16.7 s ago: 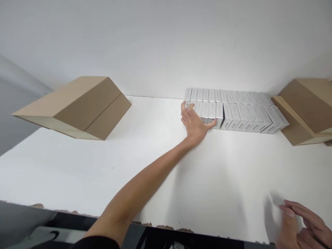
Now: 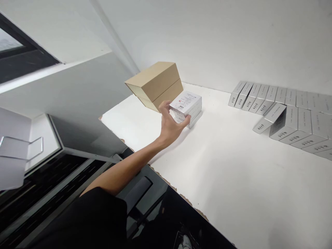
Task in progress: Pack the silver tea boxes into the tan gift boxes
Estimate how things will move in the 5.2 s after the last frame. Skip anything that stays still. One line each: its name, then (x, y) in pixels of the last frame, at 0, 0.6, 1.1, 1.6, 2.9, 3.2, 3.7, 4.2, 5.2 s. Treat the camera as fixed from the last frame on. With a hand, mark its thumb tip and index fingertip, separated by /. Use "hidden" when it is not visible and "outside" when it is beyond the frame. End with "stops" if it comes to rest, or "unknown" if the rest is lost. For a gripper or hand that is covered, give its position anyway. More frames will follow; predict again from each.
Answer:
bunch of silver tea boxes: (288, 124) (288, 124) (296, 125) (291, 120) (284, 116) (283, 117) (245, 152) (241, 163) (250, 159)
left hand: (187, 118)/(171, 103) (199, 127)/(178, 108) (306, 145)/(283, 112) (280, 132)/(266, 110) (293, 133)/(271, 110) (288, 134)/(268, 113) (235, 169)/(234, 129) (247, 182)/(263, 153) (238, 184)/(250, 144)

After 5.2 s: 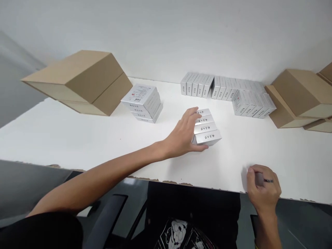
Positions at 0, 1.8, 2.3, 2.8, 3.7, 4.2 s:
left hand: (204, 150)/(205, 118) (203, 149)/(202, 131) (202, 149)/(201, 128) (204, 150)/(199, 127) (205, 111)/(204, 106) (205, 107)/(200, 109)

